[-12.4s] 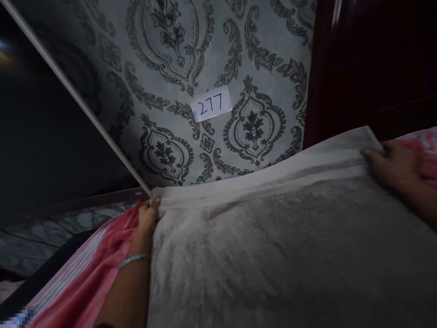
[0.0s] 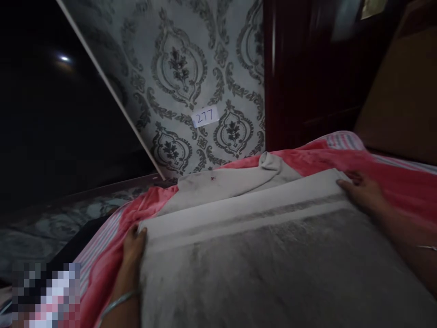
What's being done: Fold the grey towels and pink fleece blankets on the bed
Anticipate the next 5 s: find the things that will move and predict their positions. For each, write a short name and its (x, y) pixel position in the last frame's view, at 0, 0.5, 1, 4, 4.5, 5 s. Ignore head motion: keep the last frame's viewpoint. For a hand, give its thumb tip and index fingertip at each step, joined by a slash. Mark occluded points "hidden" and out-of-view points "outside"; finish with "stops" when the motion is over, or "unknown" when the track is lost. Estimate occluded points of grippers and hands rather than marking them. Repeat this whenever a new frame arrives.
grey towel with pale striped border: (266, 269) (265, 277) (264, 139) (243, 244) (241, 241) (258, 253)
left hand: (145, 227)/(143, 226) (132, 215)/(131, 216) (10, 203)/(6, 195) unknown
right hand: (336, 179)/(340, 175) (339, 168)/(341, 169) outside outside outside outside

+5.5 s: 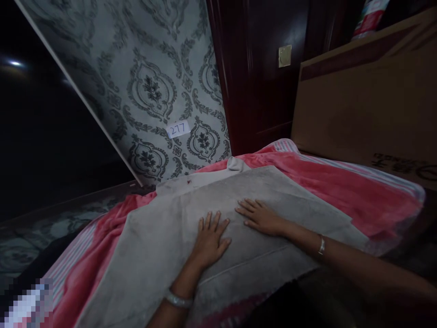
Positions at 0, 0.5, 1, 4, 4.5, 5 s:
grey towel with pale striped border: (222, 232) (218, 226) (220, 217) (235, 221) (248, 219) (251, 211)
left hand: (227, 239)/(229, 220) (224, 241)/(228, 220) (224, 242)/(228, 221) (101, 321)/(103, 294) (188, 209)/(193, 206) (244, 236)/(247, 219)
right hand: (242, 223)/(234, 210) (256, 173)/(256, 169) unknown

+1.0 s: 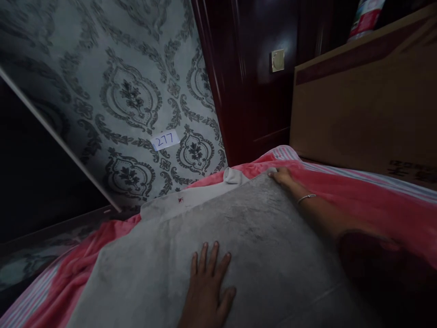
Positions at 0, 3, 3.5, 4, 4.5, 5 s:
grey towel with pale striped border: (218, 251) (239, 261) (258, 264) (259, 245) (258, 244) (253, 242)
left hand: (226, 289)/(230, 256) outside (174, 252)/(182, 246) (253, 286)/(254, 255) (231, 304)/(238, 278) (182, 297)/(177, 274)

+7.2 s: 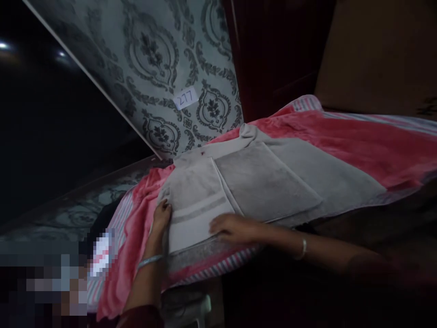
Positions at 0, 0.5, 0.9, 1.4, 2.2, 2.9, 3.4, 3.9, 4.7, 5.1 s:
grey towel with pale striped border: (229, 190) (232, 192) (232, 190) (234, 191) (227, 194) (224, 193) (230, 198) (233, 198) (207, 204) (209, 204)
left hand: (170, 205)/(170, 200) (240, 222)/(236, 207) (227, 227)/(233, 210) (229, 230)/(233, 219) (209, 222)/(201, 207) (207, 218)/(201, 206) (243, 225)/(239, 205) (247, 233)/(248, 214) (200, 253)/(208, 249) (184, 225)/(182, 223)
right hand: (218, 240)/(210, 236) (252, 203)/(248, 206) (251, 203)/(247, 205) (251, 203)/(246, 206) (196, 181)/(192, 169) (230, 177)/(225, 168) (281, 169)/(283, 168) (274, 164)/(268, 166) (182, 205)/(182, 194) (214, 193)/(209, 185)

